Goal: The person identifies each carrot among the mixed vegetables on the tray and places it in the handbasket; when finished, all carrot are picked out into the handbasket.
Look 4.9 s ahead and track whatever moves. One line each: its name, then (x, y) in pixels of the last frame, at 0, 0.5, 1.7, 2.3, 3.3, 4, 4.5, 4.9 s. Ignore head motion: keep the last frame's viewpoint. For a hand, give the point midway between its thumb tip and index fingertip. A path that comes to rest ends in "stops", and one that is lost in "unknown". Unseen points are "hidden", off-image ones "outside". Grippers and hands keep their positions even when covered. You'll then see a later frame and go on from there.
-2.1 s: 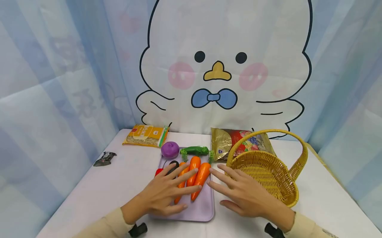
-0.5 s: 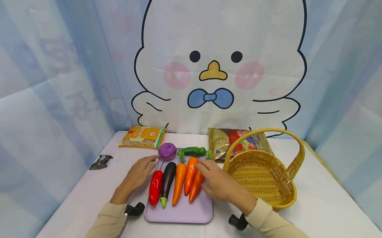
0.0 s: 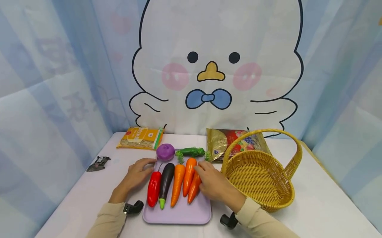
orange toy carrot: (195, 184) (193, 186) (191, 187) (195, 188) (214, 194) (231, 189) (241, 181) (243, 174)
right hand: (199, 174) (197, 178) (196, 180) (199, 179) (220, 185) (234, 183) (247, 175) (251, 168)

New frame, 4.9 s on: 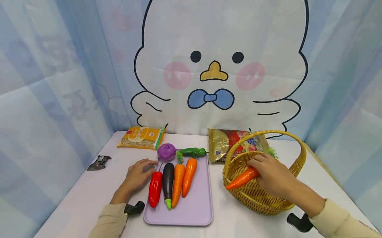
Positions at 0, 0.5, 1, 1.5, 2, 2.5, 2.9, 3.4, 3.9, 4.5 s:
orange toy carrot: (247, 176) (250, 170) (247, 167) (244, 171) (244, 174) (245, 176) (245, 176) (245, 176) (246, 176) (253, 178)
right hand: (253, 170) (256, 165) (252, 164) (249, 166) (248, 173) (249, 173) (248, 174) (249, 173) (248, 169) (241, 167)

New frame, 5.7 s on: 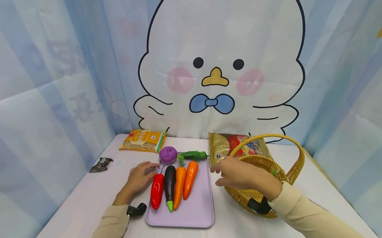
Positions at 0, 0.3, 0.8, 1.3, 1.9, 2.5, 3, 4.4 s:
right hand: (214, 179) (207, 177) (201, 175) (196, 175) (194, 175) (194, 176) (197, 179) (197, 179)

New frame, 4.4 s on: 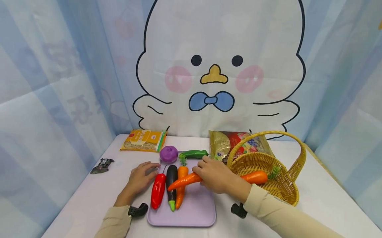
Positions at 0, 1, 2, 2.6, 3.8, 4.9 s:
orange toy carrot: (189, 179) (198, 186) (231, 179) (251, 178) (254, 184) (249, 179)
right hand: (198, 178) (207, 186) (238, 180) (260, 179) (264, 188) (257, 178)

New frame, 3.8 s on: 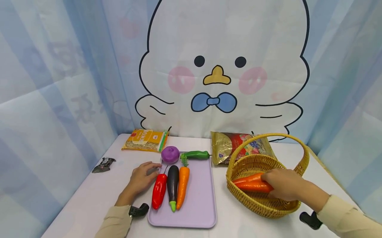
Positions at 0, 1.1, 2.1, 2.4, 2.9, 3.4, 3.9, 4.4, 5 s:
right hand: (265, 191) (259, 181) (258, 177) (255, 179) (246, 182) (230, 182) (211, 185) (201, 183) (191, 179)

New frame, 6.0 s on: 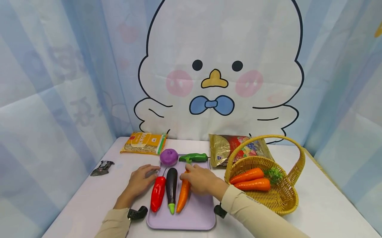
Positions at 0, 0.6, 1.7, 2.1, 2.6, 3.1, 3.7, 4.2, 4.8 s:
light orange toy carrot: (184, 190) (189, 191) (194, 188) (193, 186) (199, 180) (209, 174) (229, 175) (250, 178) (257, 183)
right hand: (187, 182) (193, 186) (199, 181) (201, 180) (206, 176) (217, 171) (236, 171) (255, 176) (265, 179)

